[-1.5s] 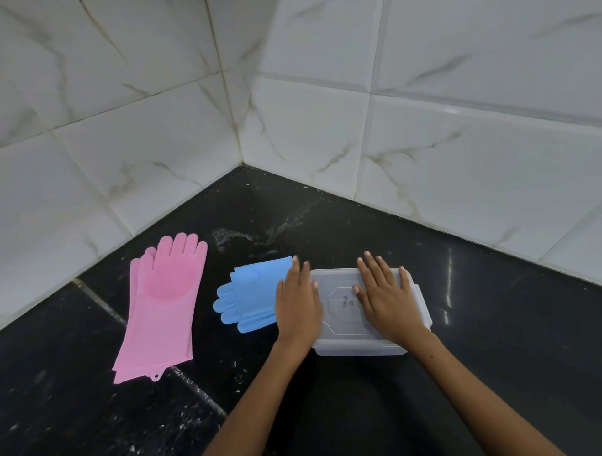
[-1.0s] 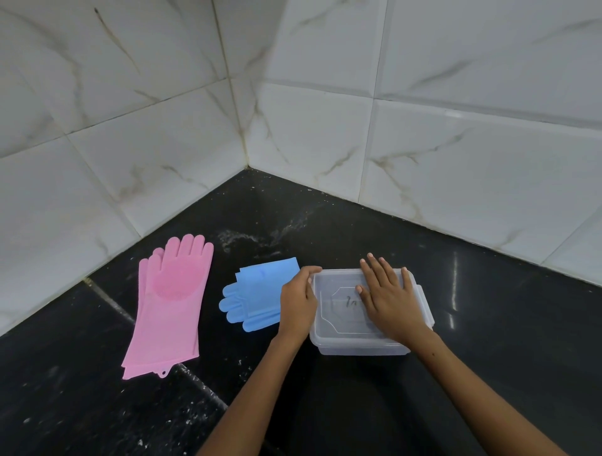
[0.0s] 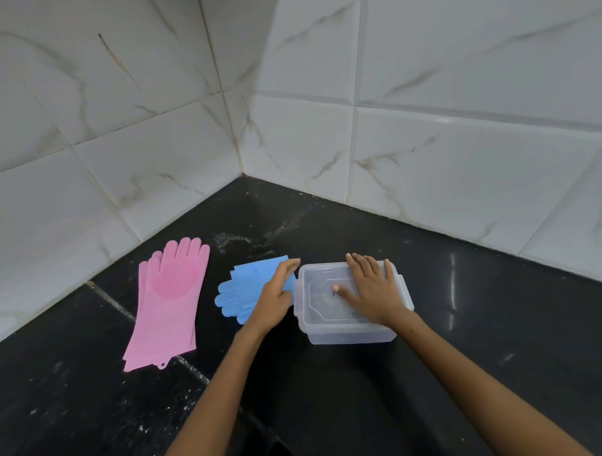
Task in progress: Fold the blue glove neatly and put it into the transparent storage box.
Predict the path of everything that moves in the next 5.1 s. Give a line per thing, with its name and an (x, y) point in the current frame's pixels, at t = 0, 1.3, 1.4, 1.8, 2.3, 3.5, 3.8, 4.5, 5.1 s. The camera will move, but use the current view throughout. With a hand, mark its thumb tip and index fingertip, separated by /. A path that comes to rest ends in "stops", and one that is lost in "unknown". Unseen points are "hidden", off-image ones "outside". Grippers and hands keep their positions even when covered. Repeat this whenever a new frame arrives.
transparent plastic lid: (348, 294) (352, 291) (351, 268) (339, 261) stops
folded blue rubber gloves: (252, 289) (252, 289) (252, 289) (252, 289) (252, 289) (265, 288) (266, 288) (255, 269) (353, 280)
left hand: (291, 293)/(304, 263) (317, 372)/(295, 277) (319, 344)/(296, 272) (322, 283)/(314, 260) (318, 289)/(312, 269) (233, 292)/(223, 280) (240, 298)/(236, 283) (229, 279)/(224, 264) (319, 276)/(313, 253)
right hand: (335, 284)/(349, 254) (354, 320)/(339, 271) (350, 290)/(344, 250) (333, 278)/(331, 251) (366, 292)/(362, 275) (288, 262)/(288, 265) (287, 262)/(288, 264) (280, 252)/(284, 254) (383, 273)/(383, 253)

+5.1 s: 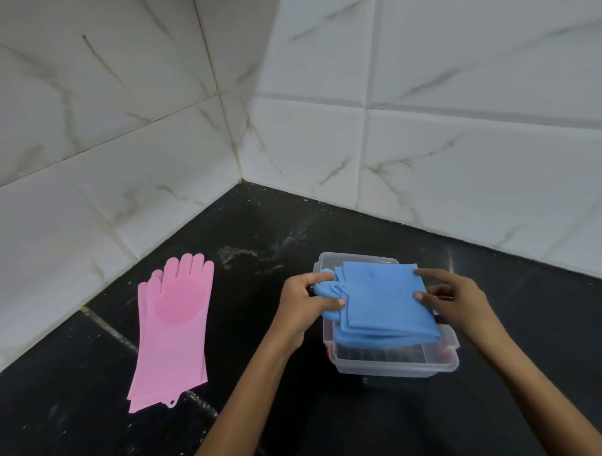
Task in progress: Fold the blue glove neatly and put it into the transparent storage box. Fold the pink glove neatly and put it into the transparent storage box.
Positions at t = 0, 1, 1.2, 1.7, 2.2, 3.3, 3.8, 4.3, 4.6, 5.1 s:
folded blue rubber gloves: (381, 303) (394, 332) (391, 336) (386, 339) (376, 327) stops
pink rubber glove: (175, 330) (175, 330) (175, 330) (175, 330) (175, 330) (155, 329) (164, 342) (156, 338) (107, 365) (107, 365)
pink rubber glove: (142, 322) (142, 322) (142, 322) (142, 322) (142, 322) (142, 321) (163, 337) (162, 334) (164, 308) (232, 322)
left hand: (345, 302)/(334, 274) (380, 312)/(379, 306) (380, 336)/(388, 318) (372, 353)/(384, 319) (339, 298)/(354, 271) (146, 345)/(159, 337) (149, 340)/(152, 333) (153, 305)/(155, 282) (160, 271)/(166, 239) (217, 340)/(205, 318)
right hand: (415, 295)/(412, 272) (424, 327)/(412, 322) (417, 332)/(409, 322) (404, 348)/(388, 327) (377, 311)/(361, 296) (204, 317)/(203, 314) (213, 336)/(201, 322) (214, 340)/(196, 324) (220, 297)/(216, 285) (256, 291)/(259, 282)

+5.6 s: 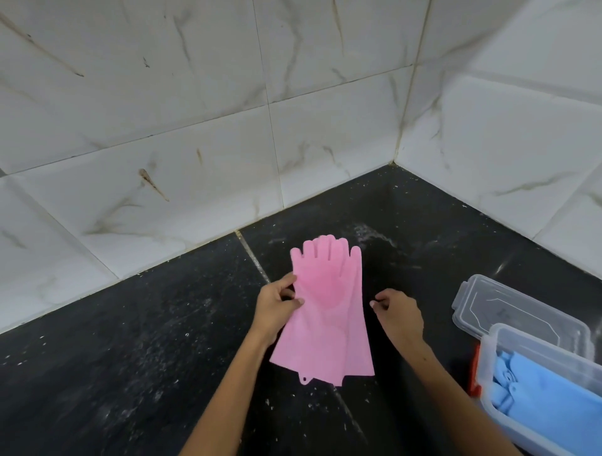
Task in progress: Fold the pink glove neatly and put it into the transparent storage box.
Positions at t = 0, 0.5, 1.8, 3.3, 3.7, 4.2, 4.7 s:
pink rubber glove: (356, 320) (372, 320) (378, 322) (378, 321) (375, 319) (373, 322) (305, 331)
pink rubber glove: (320, 310) (307, 327) (307, 331) (302, 326) stops
left hand: (300, 304)/(292, 276) (299, 293)/(297, 273) (338, 299)/(335, 275) (339, 287)/(335, 273) (411, 292)/(398, 293) (366, 275)/(363, 275) (277, 305)/(277, 304)
right hand: (375, 301)/(377, 295) (396, 307)/(400, 303) (383, 274)/(384, 266) (397, 318)/(406, 295) (401, 329)/(416, 306) (380, 314)/(385, 298) (324, 317)/(327, 306)

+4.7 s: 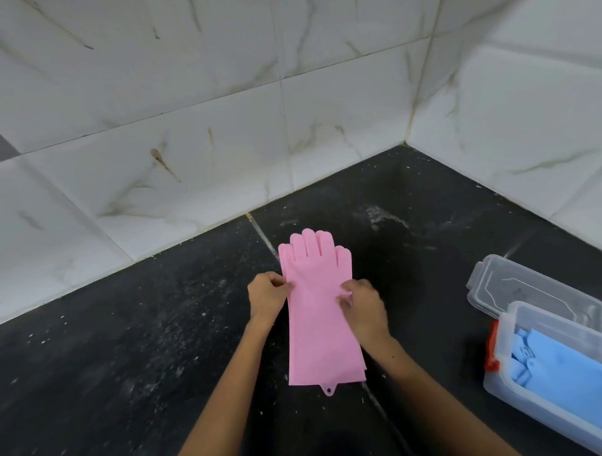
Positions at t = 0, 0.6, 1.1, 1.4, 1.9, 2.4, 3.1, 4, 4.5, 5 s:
pink rubber glove: (320, 310) (320, 305) (320, 304) (318, 306) (316, 306) (317, 305) (317, 298) (325, 295) (324, 291) (320, 289)
pink rubber glove: (289, 306) (291, 313) (292, 325) hidden hidden hidden hidden hidden hidden hidden
left hand: (291, 285)/(292, 284) (288, 274)/(284, 265) (299, 307)/(274, 290) (290, 309)/(264, 290) (292, 311)/(278, 299) (280, 315)/(296, 304) (288, 310)/(296, 306) (296, 312)/(295, 315) (292, 308)/(289, 312) (309, 290)/(306, 264)
right hand: (339, 296)/(341, 285) (340, 257)/(342, 253) (349, 316)/(351, 311) (346, 327)/(348, 326) (348, 322)/(350, 318) (351, 307)/(332, 302) (347, 305)/(337, 299) (355, 316)/(351, 320) (352, 308)/(355, 291) (313, 294)/(310, 267)

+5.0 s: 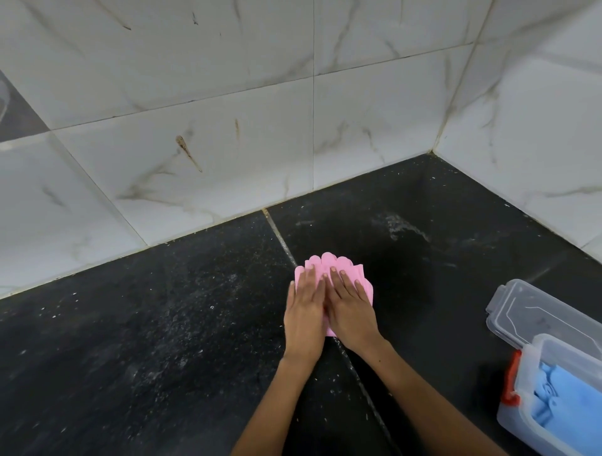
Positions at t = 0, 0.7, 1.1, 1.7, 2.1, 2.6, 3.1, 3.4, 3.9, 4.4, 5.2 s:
pink rubber glove: (333, 295) (333, 296) (337, 291) (374, 286) (374, 284) (374, 286) (378, 287) (378, 287) (378, 287) (376, 293) (558, 373)
left hand: (322, 295)/(321, 269) (313, 293)/(308, 268) (312, 290)/(312, 268) (354, 300)/(350, 298) (370, 278)/(373, 255) (369, 285)/(368, 261) (343, 273)/(336, 248) (339, 282)/(345, 261) (339, 284)/(346, 263) (337, 282)/(341, 267) (486, 324)/(498, 314)
right hand: (325, 300)/(325, 271) (347, 298)/(352, 270) (338, 343)/(326, 326) (392, 281)/(390, 265) (375, 282)/(387, 261) (381, 286)/(391, 264) (406, 298)/(416, 279) (404, 301)/(413, 279) (402, 302)/(413, 281) (402, 305)/(411, 278) outside

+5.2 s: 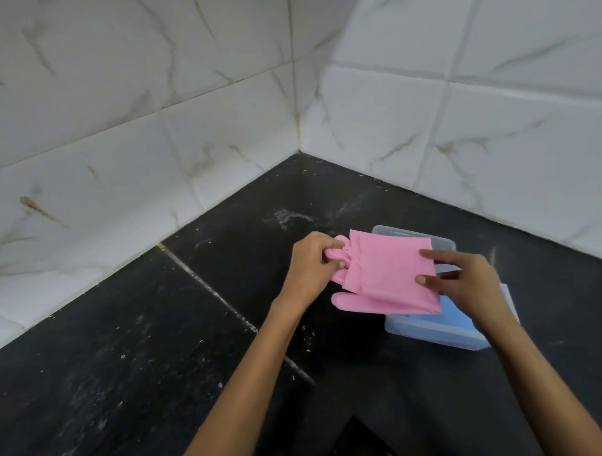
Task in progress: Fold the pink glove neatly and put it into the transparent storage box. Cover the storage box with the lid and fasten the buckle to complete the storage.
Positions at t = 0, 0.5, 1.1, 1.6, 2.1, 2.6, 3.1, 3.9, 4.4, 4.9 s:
transparent plastic lid: (416, 236) (416, 236) (416, 236) (416, 236) (416, 236) (416, 236) (416, 236) (416, 236) (411, 254) (406, 242)
transparent storage box: (451, 320) (451, 320) (451, 320) (451, 320) (451, 320) (433, 304) (403, 301) (366, 291) (362, 298) (362, 298)
pink rubber glove: (389, 272) (444, 296) (442, 295) (436, 300) (436, 303) (431, 308) (403, 302) (370, 291) (365, 296) (365, 296)
left hand: (339, 259)/(344, 249) (407, 279)/(407, 266) (405, 284)/(409, 272) (441, 312)/(439, 283) (429, 315)/(434, 281) (425, 321)/(433, 282) (398, 316)/(406, 278) (361, 280)/(368, 268) (388, 220)/(375, 228) (380, 199)/(370, 213)
right hand: (419, 282)/(419, 254) (480, 307)/(482, 282) (482, 301)/(486, 283) (447, 308)/(445, 284) (467, 321)/(448, 288) (460, 310)/(444, 294) (423, 315)/(409, 283) (398, 273)/(388, 259) (452, 266)/(458, 260) (440, 241)/(448, 241)

